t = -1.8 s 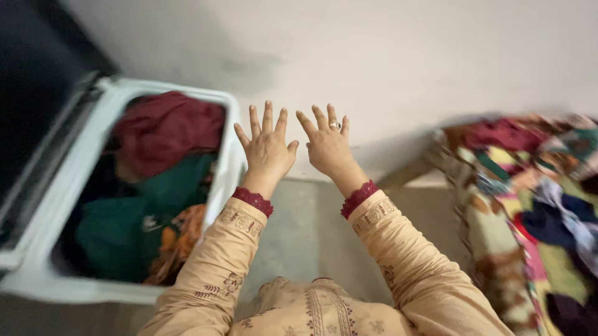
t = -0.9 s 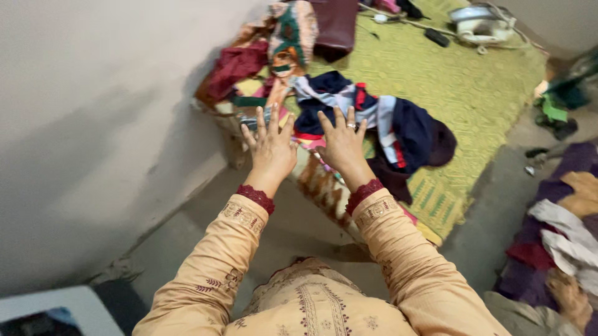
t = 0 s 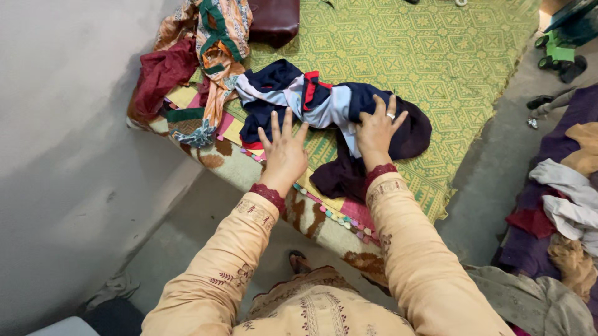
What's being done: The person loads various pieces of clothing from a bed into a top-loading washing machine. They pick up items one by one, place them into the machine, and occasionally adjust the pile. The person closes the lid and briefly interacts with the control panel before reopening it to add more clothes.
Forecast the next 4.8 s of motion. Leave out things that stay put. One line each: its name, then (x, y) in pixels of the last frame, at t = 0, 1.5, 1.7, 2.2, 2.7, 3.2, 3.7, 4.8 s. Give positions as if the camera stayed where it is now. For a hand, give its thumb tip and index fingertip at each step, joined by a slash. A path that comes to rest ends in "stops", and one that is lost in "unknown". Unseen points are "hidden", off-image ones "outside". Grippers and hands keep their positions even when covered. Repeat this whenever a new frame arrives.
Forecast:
navy garment with light blue and red panels: (322, 105) outside outside outside outside outside stops
dark purple garment: (374, 154) (374, 154) (374, 154) (374, 154) (374, 154) (374, 154) (374, 154) (367, 135)
left hand: (304, 151)/(306, 122) outside unknown
right hand: (355, 125)/(358, 118) outside unknown

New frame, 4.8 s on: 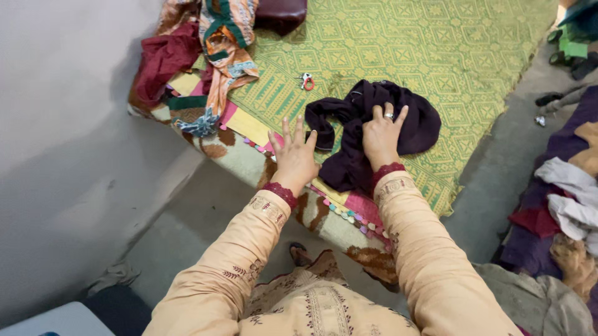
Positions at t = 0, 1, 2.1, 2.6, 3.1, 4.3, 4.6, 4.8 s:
dark purple garment: (374, 129) (79, 195) outside outside outside outside stops
left hand: (317, 167)/(314, 131) outside outside outside outside outside outside (26, 200)/outside
right hand: (368, 127)/(367, 130) (122, 220)/(123, 208) unknown

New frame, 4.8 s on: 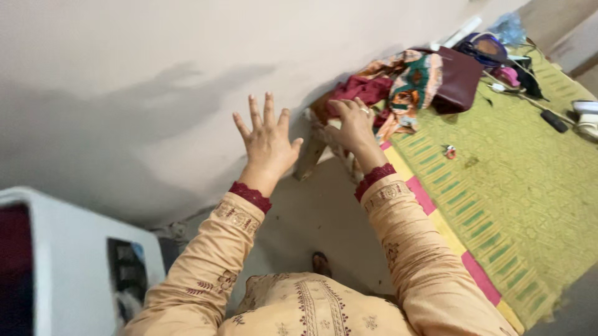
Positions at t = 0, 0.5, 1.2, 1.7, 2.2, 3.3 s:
orange patterned garment with green trim: (406, 89) (406, 89) (407, 87) (515, 14) (469, 14) outside
left hand: (300, 142)/(285, 111) (400, 114)/(398, 88) (389, 117)/(388, 94) (438, 90)/(423, 50) (466, 19)/outside outside
right hand: (330, 130)/(332, 102) (418, 107)/(442, 81) (429, 99)/(427, 94) outside outside outside

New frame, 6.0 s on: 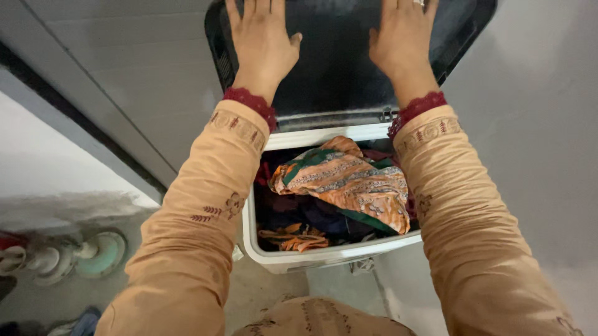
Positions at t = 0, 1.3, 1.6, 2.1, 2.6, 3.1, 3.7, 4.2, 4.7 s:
black washing machine lid: (338, 56) (365, 127) (366, 164) (356, 184) (350, 205) (345, 210) (342, 195) (335, 178) (335, 178)
left hand: (298, 33)/outside (294, 144)/(299, 128) (302, 195)/(304, 184) (297, 241)/(304, 229) (301, 254)/(305, 239) (299, 257)/(304, 243) (303, 258)/(306, 247) (310, 226)/(305, 208) (321, 167)/(316, 138)
right hand: (376, 30)/outside (419, 139)/(416, 128) (411, 196)/(410, 183) (385, 236)/(394, 221) (381, 250)/(382, 233) (373, 251)/(377, 236) (371, 256)/(376, 235) (376, 216)/(383, 214) (380, 132)/(387, 127)

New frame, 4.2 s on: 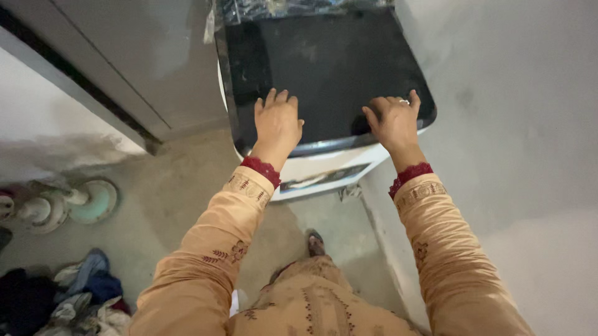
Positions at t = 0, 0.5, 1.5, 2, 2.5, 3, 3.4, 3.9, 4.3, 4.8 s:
left hand: (300, 122)/(293, 103) (308, 61)/(301, 26) (303, 43)/(292, 6) (301, 45)/(291, 8) (299, 47)/(291, 11) (307, 46)/(300, 10) (308, 49)/(301, 14) (310, 49)/(302, 15) (309, 51)/(302, 16) (332, 80)/(322, 38)
right hand: (365, 109)/(371, 107) (367, 20)/(375, 14) outside outside outside outside outside outside outside (354, 28)/(368, 15)

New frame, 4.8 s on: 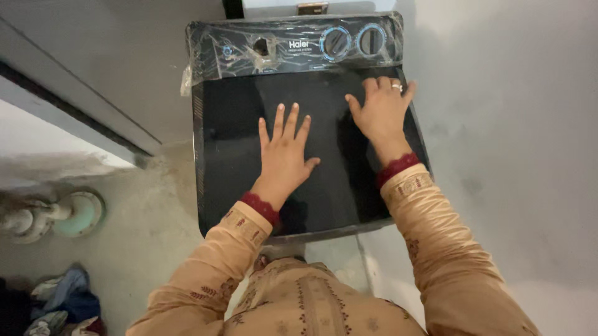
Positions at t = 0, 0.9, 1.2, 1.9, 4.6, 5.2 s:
left hand: (316, 162)/(308, 117) (311, 253)/(311, 202) (309, 254)/(312, 208) (307, 249)/(308, 205) unknown
right hand: (349, 100)/(367, 86) (331, 227)/(348, 193) (334, 251)/(350, 207) (337, 239)/(347, 204) unknown

